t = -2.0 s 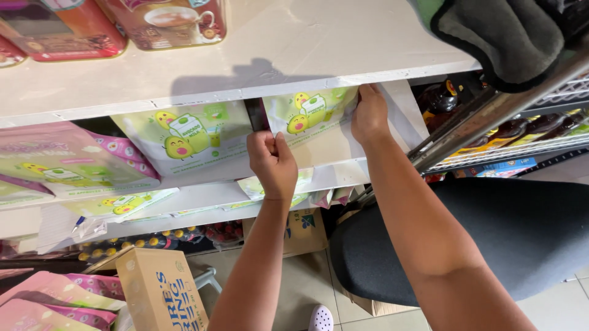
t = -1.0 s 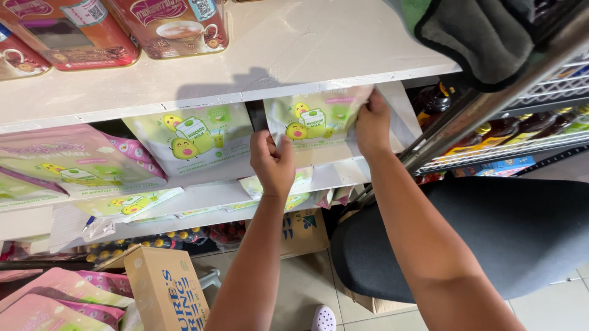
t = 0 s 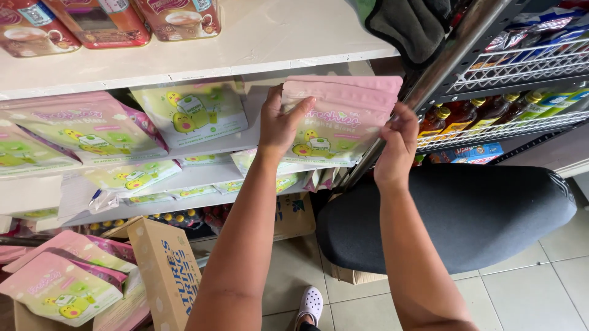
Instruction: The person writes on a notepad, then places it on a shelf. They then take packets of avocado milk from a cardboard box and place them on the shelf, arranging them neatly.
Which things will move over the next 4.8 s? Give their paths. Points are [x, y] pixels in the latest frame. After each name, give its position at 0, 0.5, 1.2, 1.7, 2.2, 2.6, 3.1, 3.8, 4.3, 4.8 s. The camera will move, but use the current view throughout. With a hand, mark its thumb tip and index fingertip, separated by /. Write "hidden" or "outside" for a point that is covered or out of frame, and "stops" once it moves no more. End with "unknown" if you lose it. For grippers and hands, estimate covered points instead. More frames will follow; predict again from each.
pink-green avocado milk pouch stack: [335, 122] [309, 164] [180, 253] [114, 301] [134, 307] [105, 314] [80, 292] outside outside outside
left hand: [313, 101]/[303, 88] [278, 146]/[271, 135] [106, 267]/[103, 251] outside/[12, 326] outside outside outside [71, 326]/[55, 313] [104, 299]/[84, 276] [233, 236]/[217, 213]
right hand: [386, 131]/[395, 107] [342, 146]/[345, 142] [186, 247]/[198, 244] [104, 302]/[119, 295] [117, 309]/[123, 301] [95, 314]/[101, 305] [68, 288]/[74, 282] outside/[69, 320] [100, 308]/[84, 292] [245, 228]/[238, 207]

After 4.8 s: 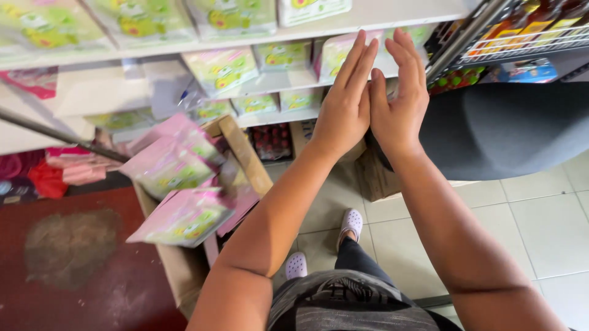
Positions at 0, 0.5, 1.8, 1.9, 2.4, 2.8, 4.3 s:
left hand: [368, 83]/[375, 44] [424, 34]/outside [388, 11]/outside [390, 5]/outside outside outside outside
right hand: [381, 75]/[390, 44] [458, 29]/[476, 1] [401, 10]/outside [397, 6]/outside outside outside outside

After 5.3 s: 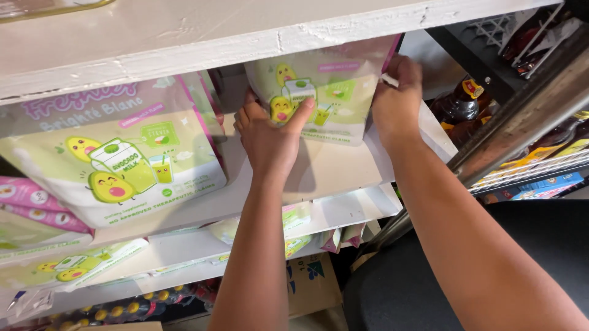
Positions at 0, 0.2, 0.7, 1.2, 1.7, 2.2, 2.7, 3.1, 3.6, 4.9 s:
pink-green avocado milk pouch stack: [320, 92] [324, 101] [321, 129] [335, 130] [472, 138] hidden hidden hidden hidden hidden
left hand: [311, 105]/[251, 91] [311, 107]/[270, 107] [295, 138]/[234, 113] [306, 136]/[235, 102] [341, 158]/[266, 101] [403, 233]/[370, 148] [489, 300]/[548, 165] outside unknown
right hand: [369, 77]/[380, 59] [384, 94]/[387, 50] [385, 109]/[369, 82] [359, 51]/[357, 37] [410, 128]/[401, 135] [426, 143]/[429, 106] [532, 264]/[521, 252] unknown

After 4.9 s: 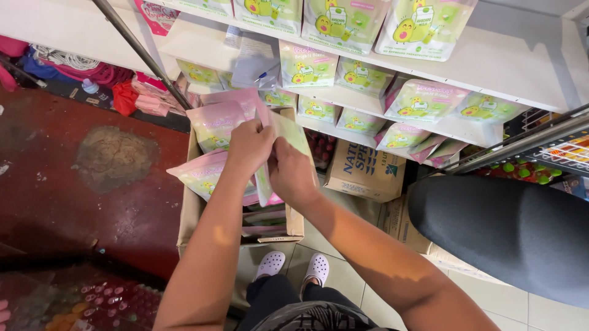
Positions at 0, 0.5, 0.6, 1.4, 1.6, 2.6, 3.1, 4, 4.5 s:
pink-green avocado milk pouch stack: [279, 149] [251, 127] [253, 127] [265, 138] [267, 140] [263, 147] stops
left hand: [269, 129]/[263, 139] [236, 118]/[233, 127] [235, 117]/[232, 126] [260, 133]/[256, 137] [262, 135]/[259, 138] [261, 137]/[254, 102] [282, 131]/[270, 87] [378, 141]/[377, 91] [424, 99]/[431, 59]
right hand: [271, 154]/[277, 150] [253, 137]/[266, 127] [265, 138]/[282, 128] [276, 143]/[269, 147] [281, 146]/[270, 155] [265, 148]/[265, 119] [285, 138]/[292, 103] [384, 146]/[416, 107] [438, 110]/[475, 72]

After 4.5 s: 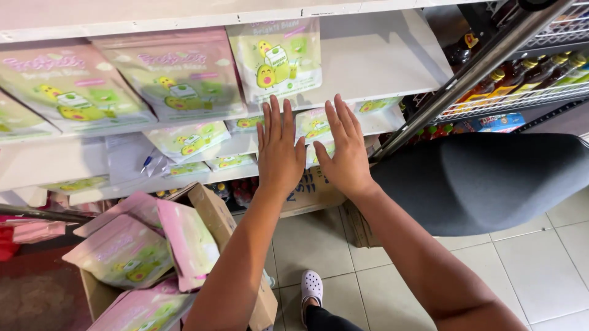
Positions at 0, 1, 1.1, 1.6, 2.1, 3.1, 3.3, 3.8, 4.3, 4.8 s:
pink-green avocado milk pouch stack: [276, 60] [275, 70] [274, 72] [274, 69] [276, 68] [286, 63] [302, 59] [308, 55] [301, 65] [304, 110]
pink-green avocado milk pouch: hidden hidden hidden hidden hidden hidden [344, 52] [351, 55] [327, 63] [320, 120]
left hand: [302, 138]/[285, 102] [301, 82]/[298, 54] [300, 84]/[296, 55] [298, 87]/[283, 56] [298, 89]/[282, 56] [305, 90]/[286, 57] [302, 86]/[281, 53] [362, 78]/[307, 41] [322, 72]/[309, 47] [294, 109]/[293, 103]
right hand: [318, 146]/[328, 103] [319, 55]/[317, 42] [317, 51]/[313, 42] [316, 41]/[318, 33] [316, 50]/[315, 46] [327, 59]/[328, 58] [331, 75]/[335, 73] [327, 102]/[331, 92] [342, 102]/[342, 97] [323, 104]/[347, 75]

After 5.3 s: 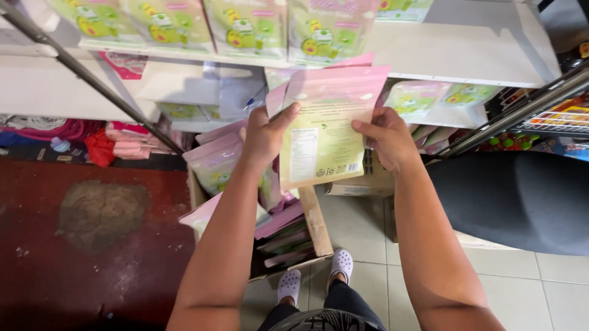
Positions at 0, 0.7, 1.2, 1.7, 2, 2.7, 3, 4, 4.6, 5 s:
pink-green avocado milk pouch stack: [308, 118] [162, 201] [194, 202] [188, 210] [170, 225] [170, 225] hidden hidden hidden hidden
pink-green avocado milk pouch: [327, 127] [227, 181] [262, 175] [264, 177] [262, 179] [255, 180] [250, 161] [218, 188] [224, 190] [224, 190]
left hand: [297, 109]/[300, 111] [193, 161]/[199, 156] [224, 180]/[230, 185] [218, 194]/[219, 186] [218, 197]/[219, 186] [270, 210]/[277, 184] [233, 176]/[210, 156] [259, 191]/[243, 163] [331, 147]/[315, 104] [413, 114]/[402, 68]
right hand: [356, 122]/[365, 114] [259, 170]/[258, 166] [292, 167]/[289, 162] [292, 171]/[292, 167] [290, 172]/[288, 168] [290, 169]/[289, 166] [281, 152]/[279, 149] [263, 184]/[259, 171] [354, 144]/[367, 114] [434, 118]/[457, 87]

